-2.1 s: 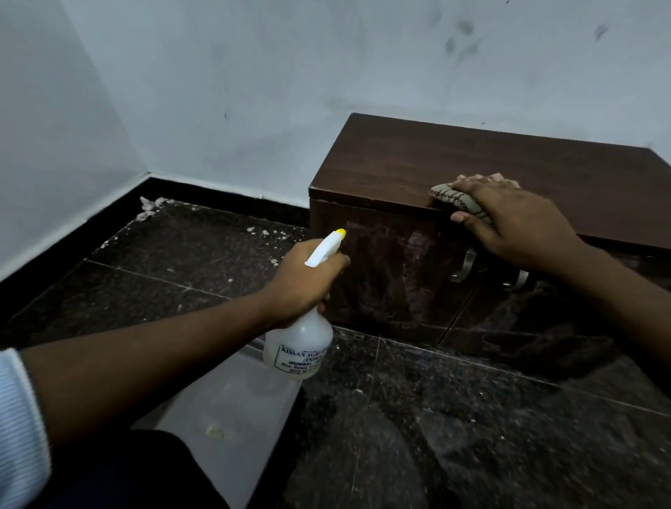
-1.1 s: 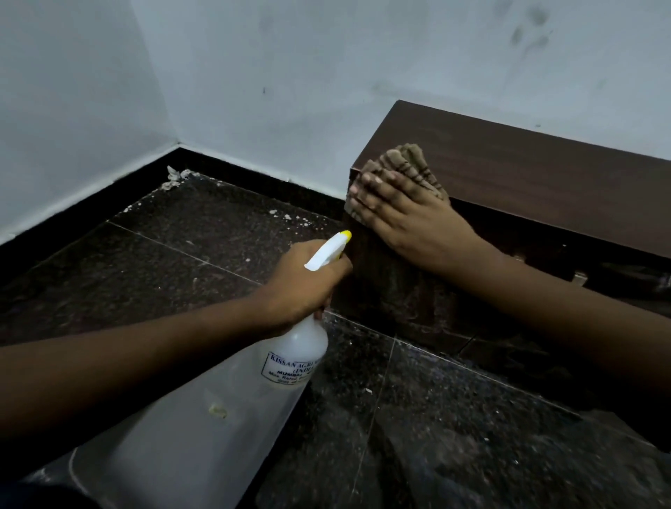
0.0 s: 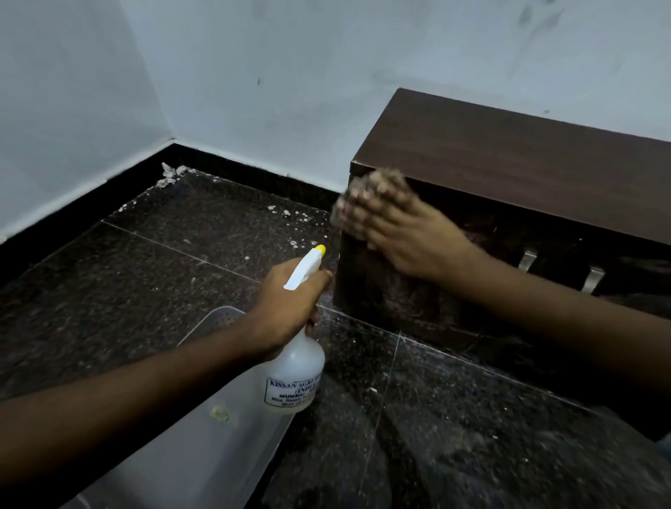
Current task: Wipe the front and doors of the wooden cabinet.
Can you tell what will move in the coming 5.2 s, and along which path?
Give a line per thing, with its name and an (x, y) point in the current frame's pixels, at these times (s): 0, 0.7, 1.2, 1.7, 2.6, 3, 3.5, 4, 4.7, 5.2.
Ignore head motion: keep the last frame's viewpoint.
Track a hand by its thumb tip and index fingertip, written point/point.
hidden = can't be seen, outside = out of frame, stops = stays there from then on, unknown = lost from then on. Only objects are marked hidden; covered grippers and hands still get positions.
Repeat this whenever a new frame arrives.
white spray bottle with yellow nozzle: (297, 344) (304, 348) (340, 359) (383, 350) (350, 362) (336, 359) (320, 361) (311, 362) (298, 367) (296, 367)
beige checked cloth: (371, 203) (379, 212) (453, 205) (545, 205) (466, 223) (448, 223) (418, 229) (400, 220) (362, 289) (353, 300)
left hand: (322, 275)/(315, 288) (335, 276)/(324, 291) (379, 291)/(371, 305) (437, 291)/(412, 307) (393, 304)/(375, 317) (376, 299)/(360, 313) (353, 302)/(340, 318) (345, 301)/(330, 316) (328, 308)/(320, 321) (325, 308)/(316, 322)
right hand: (373, 235)/(349, 203) (392, 243)/(365, 211) (475, 227)/(436, 199) (553, 223)/(544, 177) (463, 261)/(441, 226) (452, 260)/(424, 224) (421, 261)/(397, 229) (401, 253)/(377, 221) (375, 313)/(354, 296) (361, 272)/(344, 284)

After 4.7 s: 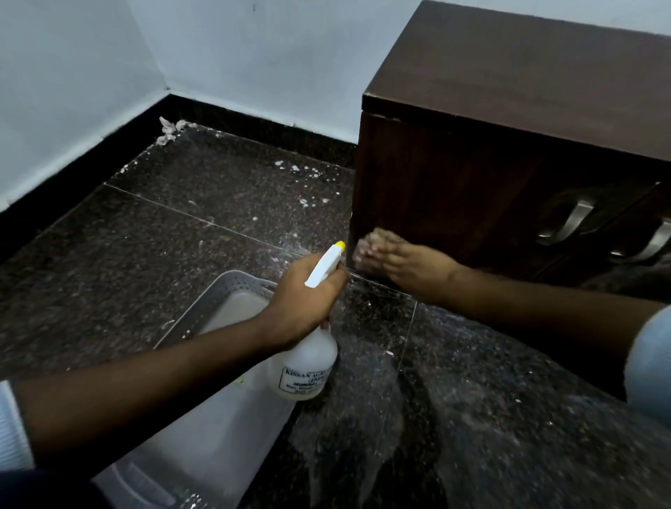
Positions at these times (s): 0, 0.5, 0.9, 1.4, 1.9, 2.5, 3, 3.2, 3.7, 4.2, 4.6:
white spray bottle with yellow nozzle: (308, 334) (307, 334) (301, 341) (317, 341) (354, 326) (378, 322) (383, 316) (395, 317) (388, 314) (385, 315) (371, 310)
beige checked cloth: (377, 250) (368, 262) (364, 267) (400, 215) (489, 354) (450, 319) (475, 286) (456, 310) (459, 304) (459, 311) (437, 304)
left hand: (340, 272)/(331, 286) (337, 271)/(327, 287) (333, 278)/(323, 294) (361, 287)/(348, 299) (420, 289)/(401, 298) (427, 282)/(423, 293) (433, 274)/(433, 282) (445, 273)/(445, 282) (430, 273)/(439, 280) (431, 271)/(437, 279) (410, 262)/(414, 270)
right hand: (392, 276)/(368, 257) (376, 231)/(357, 245) (385, 257)/(361, 266) (419, 246)/(389, 215) (526, 338)/(481, 339) (468, 318)/(448, 308) (480, 290)/(490, 283) (461, 308)/(470, 296) (467, 305)/(475, 295) (473, 312)/(469, 304) (445, 303)/(452, 292)

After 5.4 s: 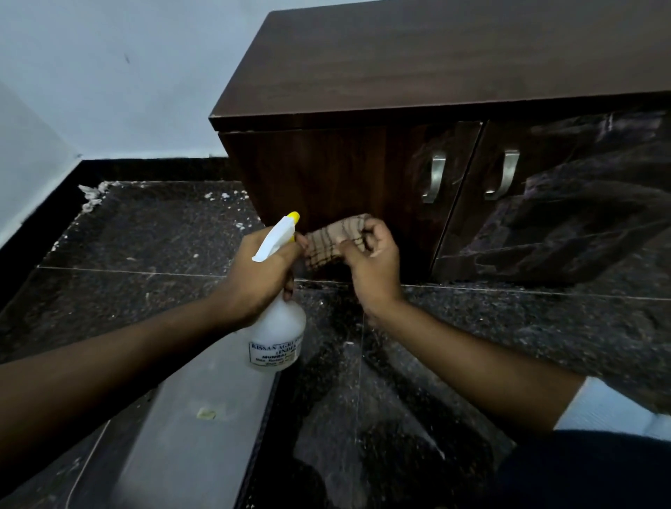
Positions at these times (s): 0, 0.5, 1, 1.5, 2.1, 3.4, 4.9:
white spray bottle with yellow nozzle: (276, 304) (257, 301) (237, 321) (249, 324) (372, 283) (352, 284) (332, 273)
beige checked cloth: (335, 240) (414, 279) (279, 248) (259, 162) (578, 311) (462, 157) (442, 154)
left hand: (297, 245)/(302, 252) (276, 243)/(280, 249) (260, 257)/(260, 268) (274, 260)/(282, 263) (417, 228)/(418, 233) (393, 223)/(401, 226) (356, 206)/(363, 210)
right hand: (340, 239)/(350, 227) (412, 281)/(414, 272) (282, 255)/(280, 239) (271, 161)/(273, 139) (599, 279)/(582, 264) (463, 178)/(474, 140) (411, 211)/(424, 205)

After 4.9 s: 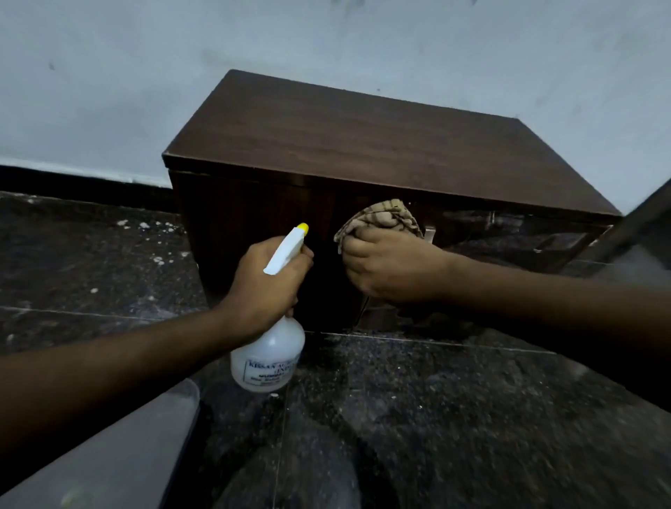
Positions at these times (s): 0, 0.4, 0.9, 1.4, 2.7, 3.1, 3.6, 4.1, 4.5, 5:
white spray bottle with yellow nozzle: (273, 321) (257, 321) (255, 331) (260, 328) (252, 324) (252, 328) (330, 338) (418, 335) (428, 326) (396, 322)
beige checked cloth: (380, 222) (408, 213) (366, 295) (389, 257) (372, 281) (363, 286) (450, 347) (486, 339) (551, 273) (524, 248)
left hand: (302, 257)/(309, 262) (291, 255)/(297, 262) (294, 266)/(302, 271) (299, 266)/(304, 270) (290, 263)/(295, 268) (296, 266)/(297, 269) (384, 291)/(387, 297) (460, 295)/(453, 304) (467, 282)/(467, 289) (428, 276)/(430, 282)
right hand: (352, 267)/(362, 263) (364, 243)/(373, 245) (382, 286)/(368, 251) (396, 259)/(404, 232) (384, 274)/(385, 252) (348, 303)/(331, 289) (481, 339)/(456, 321) (496, 332)/(488, 313) (551, 274)/(573, 265) (484, 248)/(530, 231)

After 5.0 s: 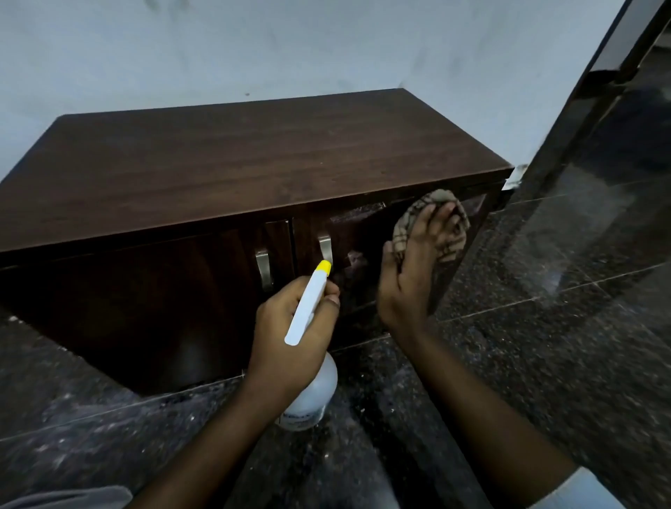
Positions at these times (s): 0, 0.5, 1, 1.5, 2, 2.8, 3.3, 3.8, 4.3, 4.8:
white spray bottle with yellow nozzle: (307, 359) (300, 360) (317, 355) (328, 364) (335, 369) (305, 392) (289, 411) (297, 416) (310, 415) (289, 411)
beige checked cloth: (431, 227) (381, 231) (407, 220) (463, 216) (479, 207) (342, 245) (339, 248) (461, 261) (409, 330) (326, 318)
left hand: (330, 295)/(336, 300) (319, 295)/(329, 299) (336, 292)/(347, 297) (349, 295)/(359, 301) (358, 298)/(369, 303) (308, 321)/(316, 321) (295, 336)/(304, 334) (322, 341)/(328, 349) (338, 341)/(334, 359) (292, 341)/(298, 354)
right hand: (392, 238)/(431, 207) (333, 261)/(350, 211) (363, 255)/(382, 203) (481, 194)/(509, 196) (444, 205)/(489, 193) (318, 275)/(319, 227) (320, 275)/(318, 227) (486, 247)/(469, 238) (421, 316)/(402, 313) (329, 347)/(315, 304)

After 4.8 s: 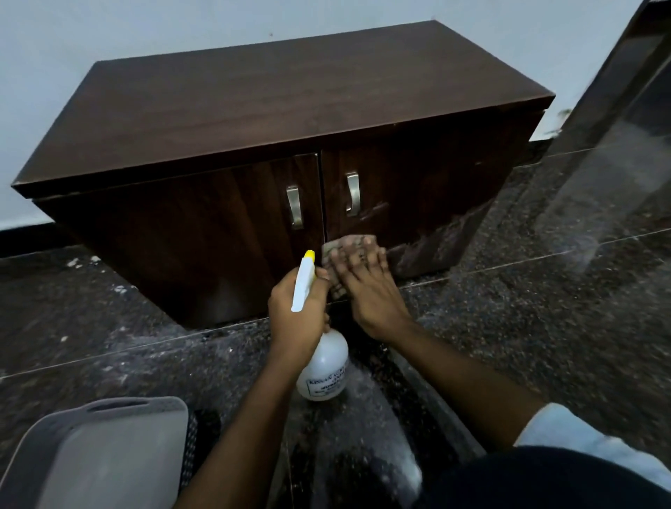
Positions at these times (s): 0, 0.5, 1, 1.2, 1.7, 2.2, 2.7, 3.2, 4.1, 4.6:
white spray bottle with yellow nozzle: (318, 338) (315, 339) (312, 343) (312, 349) (350, 356) (357, 342) (350, 349) (362, 352) (361, 360) (328, 368)
beige checked cloth: (351, 260) (361, 244) (384, 230) (356, 259) (500, 247) (491, 235) (464, 245) (493, 210) (451, 267) (354, 284)
left hand: (320, 277)/(326, 288) (317, 274)/(324, 280) (315, 279)/(321, 286) (316, 287)/(322, 295) (371, 296)/(374, 307) (378, 291)/(382, 297) (367, 297)/(374, 301) (382, 299)/(388, 305) (378, 308)/(386, 311) (339, 309)/(337, 327)
right hand: (353, 289)/(340, 246) (353, 272)/(351, 224) (373, 249)/(398, 204) (358, 286)/(340, 247) (505, 249)/(527, 244) (480, 242)/(487, 232) (464, 254)/(466, 243) (474, 233)/(484, 213) (456, 271)/(453, 260) (349, 294)/(349, 281)

